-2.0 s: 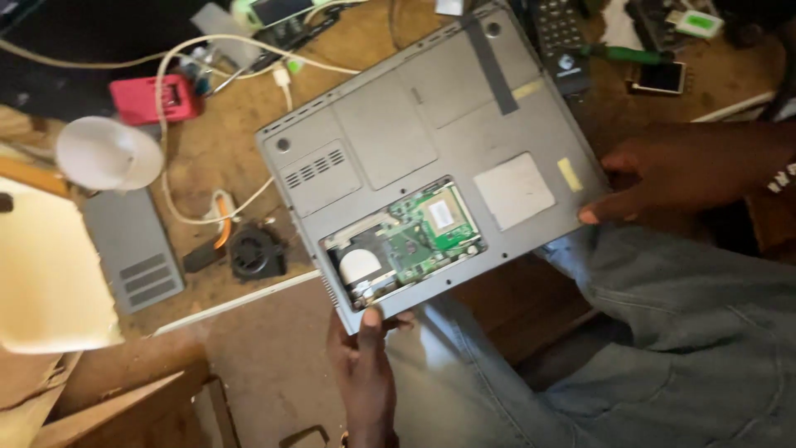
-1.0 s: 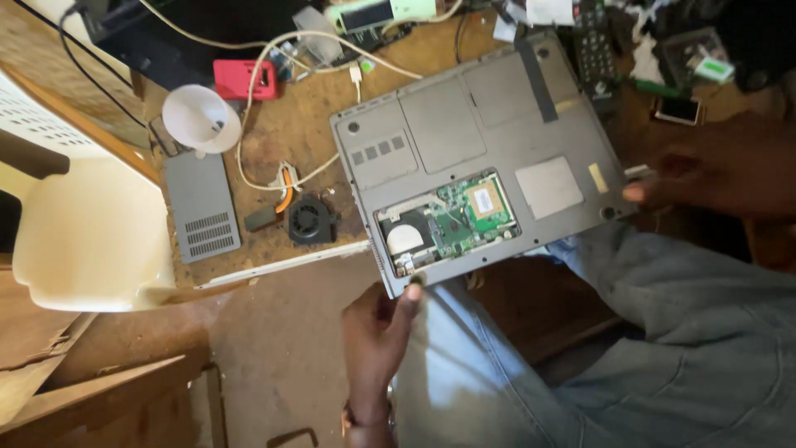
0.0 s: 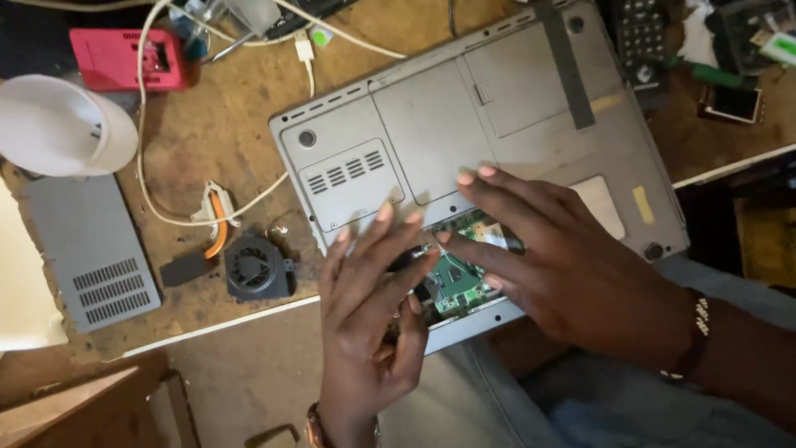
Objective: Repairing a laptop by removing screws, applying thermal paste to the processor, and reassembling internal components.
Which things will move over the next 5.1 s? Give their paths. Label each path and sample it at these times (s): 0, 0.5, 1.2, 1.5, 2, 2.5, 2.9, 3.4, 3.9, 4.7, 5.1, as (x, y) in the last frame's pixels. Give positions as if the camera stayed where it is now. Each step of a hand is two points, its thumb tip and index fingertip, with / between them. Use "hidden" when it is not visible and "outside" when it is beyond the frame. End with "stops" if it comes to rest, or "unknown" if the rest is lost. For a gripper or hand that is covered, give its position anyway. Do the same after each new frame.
left hand: (408, 303)/(440, 258) (417, 302)/(445, 260) outside outside outside outside unknown
right hand: (495, 287)/(446, 242) (494, 274)/(478, 275) (526, 312)/(485, 274) (534, 302)/(491, 269) (528, 306)/(485, 267) (534, 312)/(489, 275) (528, 312)/(490, 276) (555, 304)/(497, 229) (579, 255)/(539, 178) (573, 257)/(535, 180) (572, 256)/(538, 181)

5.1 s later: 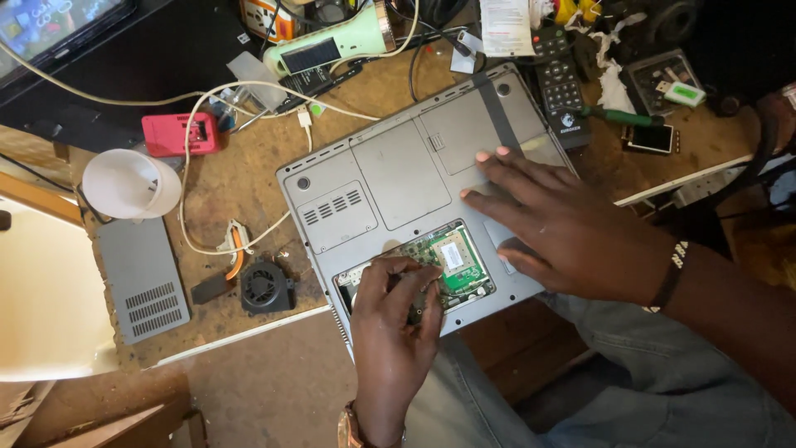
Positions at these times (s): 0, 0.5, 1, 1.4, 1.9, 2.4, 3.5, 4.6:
left hand: (433, 287)/(439, 269) (434, 290)/(440, 277) (437, 290)/(444, 280) (422, 285)/(430, 280) (430, 289)/(414, 264) (428, 289)/(420, 262) (444, 292)/(430, 298) (440, 292)/(432, 301)
right hand: (501, 255)/(465, 198) (502, 258)/(463, 200) (500, 258)/(463, 201) (497, 258)/(458, 200) (497, 258)/(457, 202) (496, 258)/(456, 201) (495, 253)/(460, 202) (574, 147)/(546, 103)

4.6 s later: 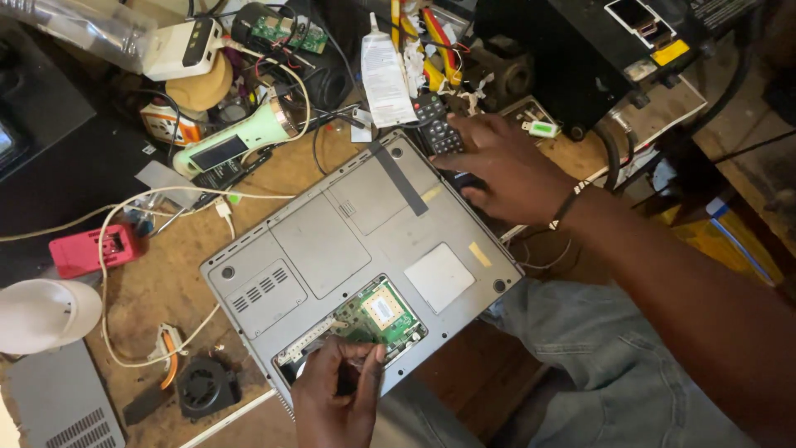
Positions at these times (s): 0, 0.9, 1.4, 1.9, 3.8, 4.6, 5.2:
black tweezers: hidden hidden hidden hidden hidden (366, 286) (363, 318)
black remote control: (440, 134) (466, 133) stops
green screwdriver: hidden (454, 193) hidden hidden (526, 169) stops
left hand: (378, 351)/(374, 360) (375, 354)/(368, 372) (355, 355)/(347, 374) (351, 356)/(343, 372) (350, 371)/(353, 377) (320, 338)/(284, 312) (321, 373)/(317, 326)
right hand: (469, 192)/(435, 161) (442, 201)/(440, 178) (449, 191)/(440, 180) (340, 143)/(332, 138) (464, 242)/(446, 230) (352, 308)/(345, 299) (361, 331)/(365, 313)

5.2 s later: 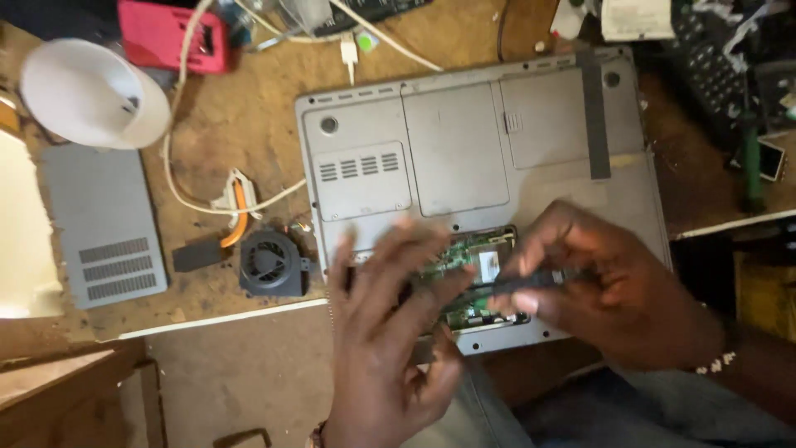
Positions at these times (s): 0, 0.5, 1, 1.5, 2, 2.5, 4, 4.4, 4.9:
black tweezers: (522, 285) (634, 424) outside (698, 447) outside outside (737, 432) (737, 432) (720, 326)
right hand: (517, 301)/(524, 278) outside/(615, 414) outside outside outside outside (767, 443)/(736, 434) outside/(696, 444) outside

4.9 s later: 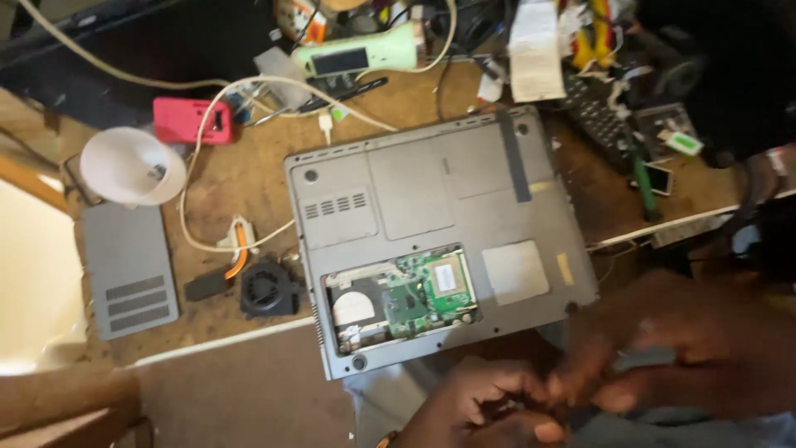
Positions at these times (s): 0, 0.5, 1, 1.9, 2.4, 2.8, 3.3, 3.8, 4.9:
black tweezers: (594, 282) (586, 229) (487, 226) (520, 305) (504, 293) (505, 293) (503, 292) (494, 266) (486, 260)
left hand: (560, 419)/(547, 427) (377, 290)/(366, 273) (391, 295)/(382, 310) (396, 287)/(381, 252) (398, 289)/(384, 257) (398, 290)/(382, 258) (398, 291)/(382, 258) (395, 290)/(382, 257) (399, 285)/(384, 254)
right hand: (599, 386)/(559, 376) (578, 226)/(556, 228) (458, 260)/(446, 247) (479, 329)/(461, 297) (458, 313)/(446, 298) (457, 312)/(446, 299) (455, 312)/(444, 297) (448, 283)/(438, 262) (449, 271)/(435, 263)

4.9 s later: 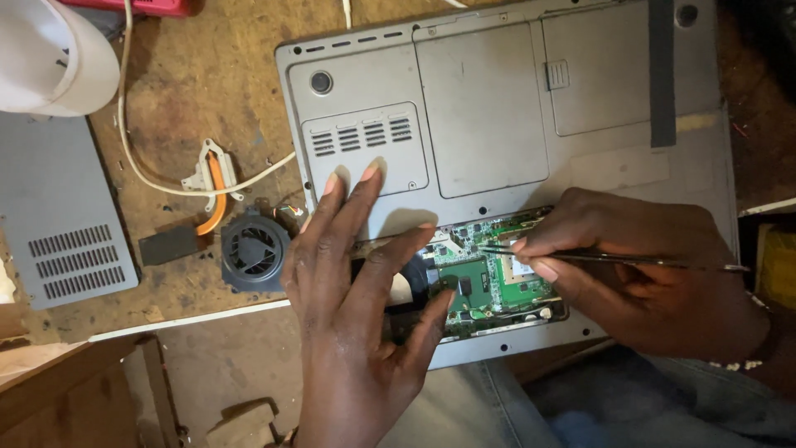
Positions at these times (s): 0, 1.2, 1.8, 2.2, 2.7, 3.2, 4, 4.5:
black tweezers: (612, 259) (620, 265) (605, 270) (606, 272) (610, 272) (598, 269) (662, 85) (639, 168)
left hand: (453, 283)/(433, 234) (451, 286)/(434, 233) (451, 286)/(431, 236) (451, 287)/(431, 235) (450, 288)/(432, 234) (449, 287)/(431, 234) (450, 289)/(432, 236) (380, 277)/(417, 230)
right hand: (537, 266)/(514, 251) (541, 272)/(517, 251) (538, 277)/(522, 263) (537, 275)/(519, 263) (540, 276)/(523, 268) (544, 277)/(522, 261) (686, 184)/(636, 124) (598, 183)/(581, 145)

